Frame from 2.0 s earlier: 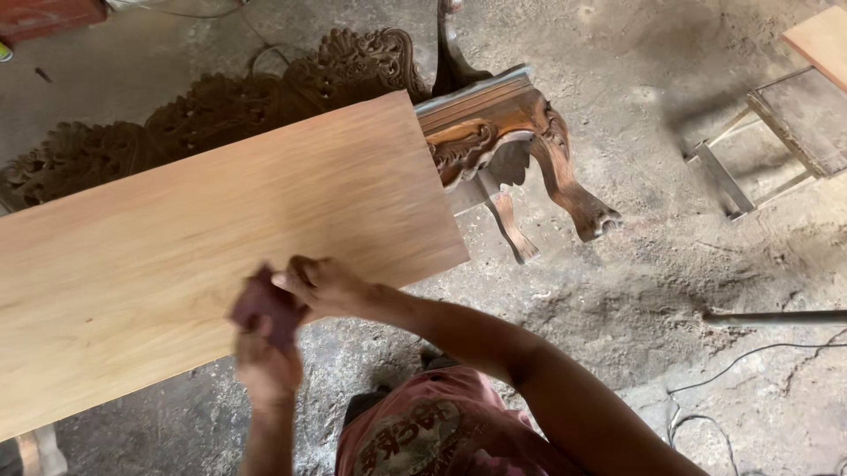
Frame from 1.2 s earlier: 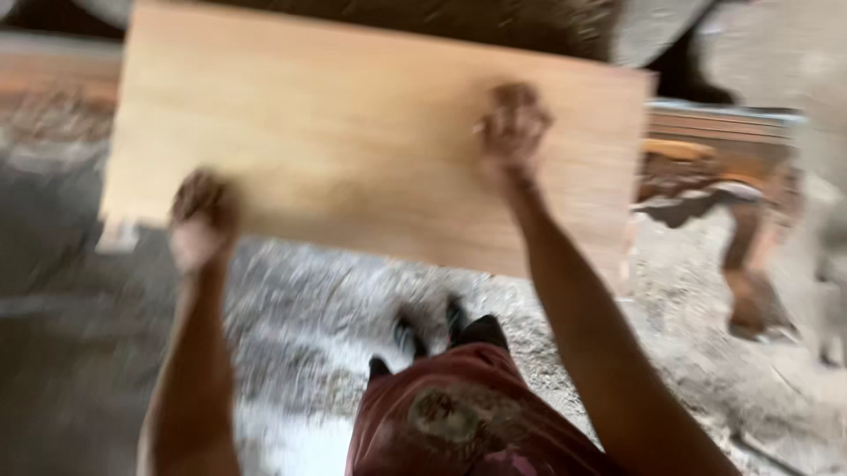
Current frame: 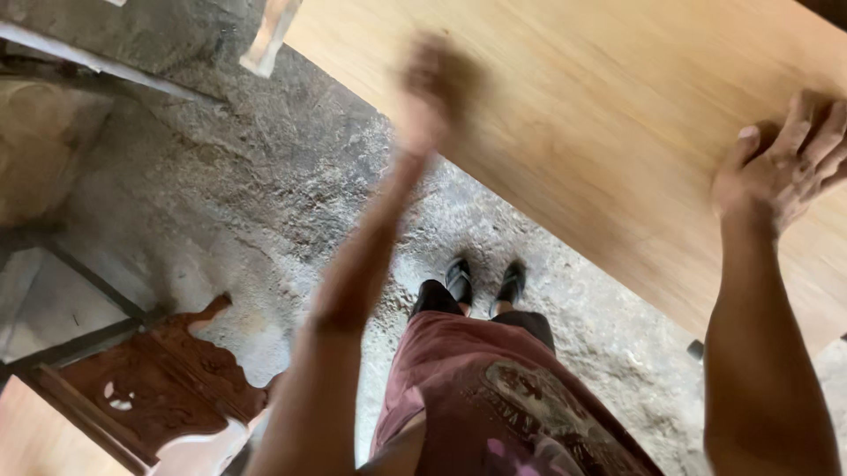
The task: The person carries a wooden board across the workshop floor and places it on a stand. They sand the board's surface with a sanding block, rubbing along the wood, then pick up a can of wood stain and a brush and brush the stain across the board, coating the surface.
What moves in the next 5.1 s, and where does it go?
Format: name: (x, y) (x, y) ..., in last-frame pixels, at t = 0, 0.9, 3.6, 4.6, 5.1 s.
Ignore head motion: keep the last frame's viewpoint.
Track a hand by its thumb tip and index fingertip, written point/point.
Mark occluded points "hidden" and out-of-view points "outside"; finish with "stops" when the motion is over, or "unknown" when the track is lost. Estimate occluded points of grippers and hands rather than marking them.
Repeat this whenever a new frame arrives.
maroon sandpaper piece: (431, 63) (357, 3) hidden (388, 27) (338, 76)
left hand: (478, 83)/(470, 40) (485, 66)/(482, 15) outside (437, 47)/(431, 2) (345, 94)/(356, 73)
right hand: (749, 138)/(813, 99) (745, 146)/(796, 103) (744, 148)/(786, 115) (754, 144)/(803, 102) (746, 142)/(799, 102)

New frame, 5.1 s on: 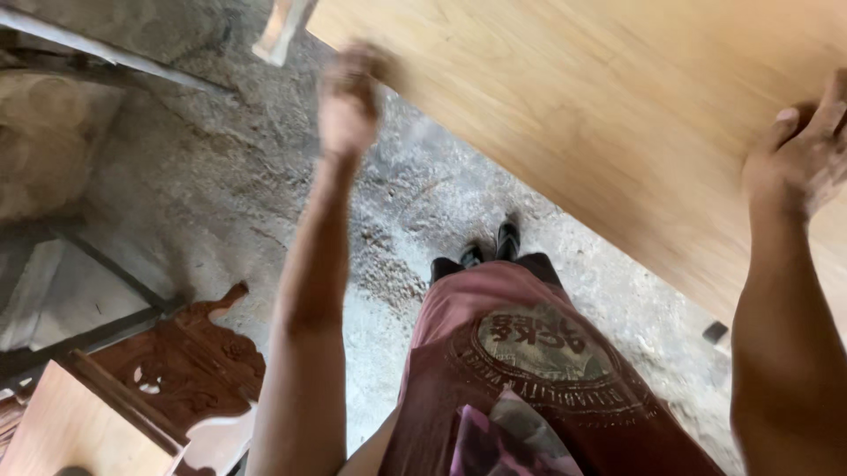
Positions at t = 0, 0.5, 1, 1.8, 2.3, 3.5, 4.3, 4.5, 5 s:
light wooden board: (635, 99) (635, 99) (635, 99) (635, 99) (635, 99) (635, 99) (635, 99) (635, 99) (590, 132)
maroon sandpaper piece: (364, 63) (485, 92) (536, 102) (611, 42) (839, 78) hidden (730, 260) (747, 288) (673, 328)
left hand: (371, 81)/(382, 59) (470, 88)/(474, 82) (517, 58)/(522, 70) outside outside outside (488, 21)/outside (425, 124)/(461, 66) (365, 100)/(386, 93)
right hand: (780, 123)/(837, 81) (778, 122)/(817, 96) (535, 116)/(571, 63) (596, 44)/(635, 3) (834, 74)/outside unknown

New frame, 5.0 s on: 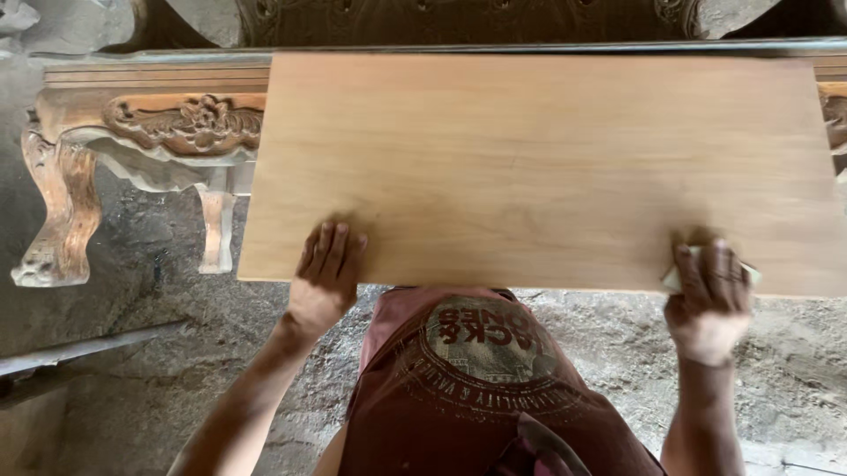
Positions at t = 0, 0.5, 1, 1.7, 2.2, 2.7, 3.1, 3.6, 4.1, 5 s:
light wooden board: (536, 172) (503, 154) (544, 6) (519, 18) (497, 78) (491, 92) (476, 92) stops
maroon sandpaper piece: (711, 274) (819, 188) hidden hidden hidden (725, 44) (477, 169) (420, 188) (496, 136) (198, 145)
left hand: (346, 251)/(360, 235) (265, 193)/(277, 190) outside outside (210, 19)/(204, 48) (214, 19)/(196, 11) (435, 160)/(428, 127) (397, 182)/(411, 159) (497, 171)/(483, 126) (266, 135)/(245, 106)
right hand: (700, 263)/(689, 241) (786, 192)/(781, 157) (765, 74)/(760, 54) (707, 23)/(703, 15) (717, 33)/(715, 30) (717, 35)/(717, 35) (493, 151)/(498, 163) (432, 150)/(442, 137) (555, 49)/(575, 9) (553, 47)/(565, 7)

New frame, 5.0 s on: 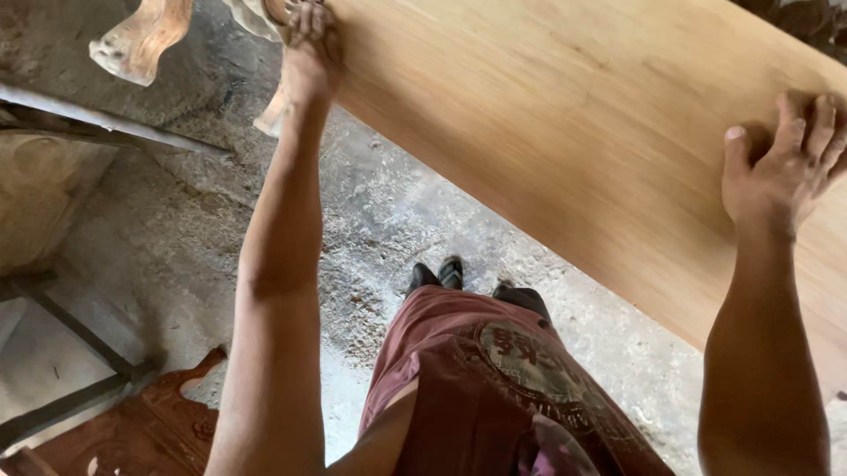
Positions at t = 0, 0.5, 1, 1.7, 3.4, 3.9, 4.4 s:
maroon sandpaper piece: (302, 21) (325, 69) (405, 92) (327, 25) outside outside outside
left hand: (373, 47)/(369, 4) (375, 105)/(375, 67) (416, 129)/(422, 120) (397, 45)/(395, 33) outside outside outside
right hand: (732, 136)/(785, 98) (742, 135)/(795, 101) (747, 138)/(801, 101) (750, 144)/(798, 106) (752, 151)/(800, 117) (748, 149)/(801, 117) (744, 154)/(793, 120)

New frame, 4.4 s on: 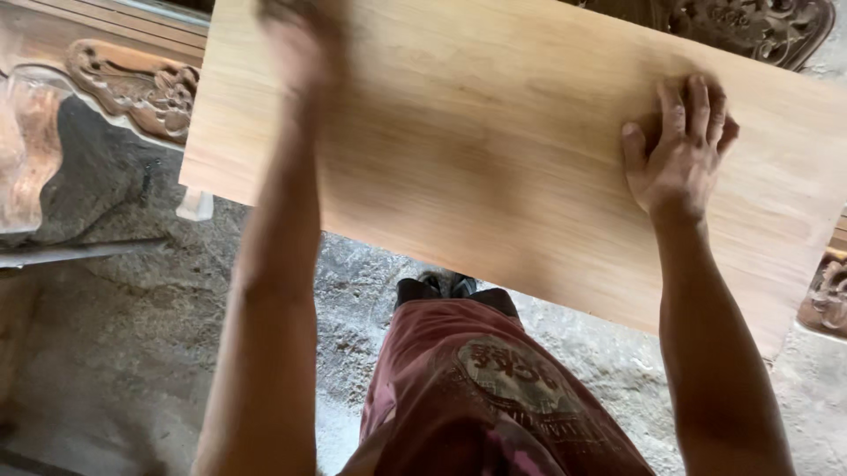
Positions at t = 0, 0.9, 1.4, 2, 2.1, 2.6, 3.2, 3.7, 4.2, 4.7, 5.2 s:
maroon sandpaper piece: (291, 13) (502, 213) (776, 359) (580, 176) (523, 158) (589, 105) (528, 32) (749, 178) (683, 205) (493, 244) outside
left hand: (368, 38)/(359, 8) (467, 126)/(448, 72) (453, 52)/outside (461, 58)/outside (460, 58)/outside (450, 57)/outside (435, 55)/(413, 15) (465, 56)/(432, 7) (441, 192)/(425, 126) (309, 375)/(311, 380) outside
right hand: (633, 133)/(663, 94) (486, 214)/(509, 182) (737, 337)/(811, 317) (557, 191)/(587, 150) (527, 188)/(548, 146) (578, 125)/(607, 80) (531, 50)/(548, 1) (726, 190)/(755, 162) (653, 224)/(673, 193) (503, 269)/(495, 265) outside/(308, 465)

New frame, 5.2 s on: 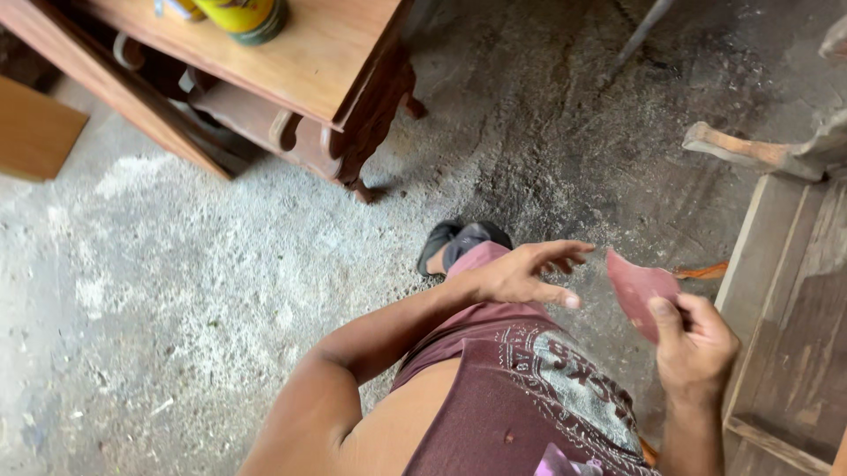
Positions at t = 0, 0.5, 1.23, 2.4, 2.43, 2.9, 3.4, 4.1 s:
maroon sandpaper piece: (641, 291) (410, 54) (325, 9) hidden hidden hidden hidden hidden
left hand: (570, 304)/(588, 246) (401, 90)/(398, 71) unknown
right hand: (657, 302)/(664, 302) (569, 197)/(570, 187) (537, 155)/(552, 145) outside (841, 383)/outside outside outside outside

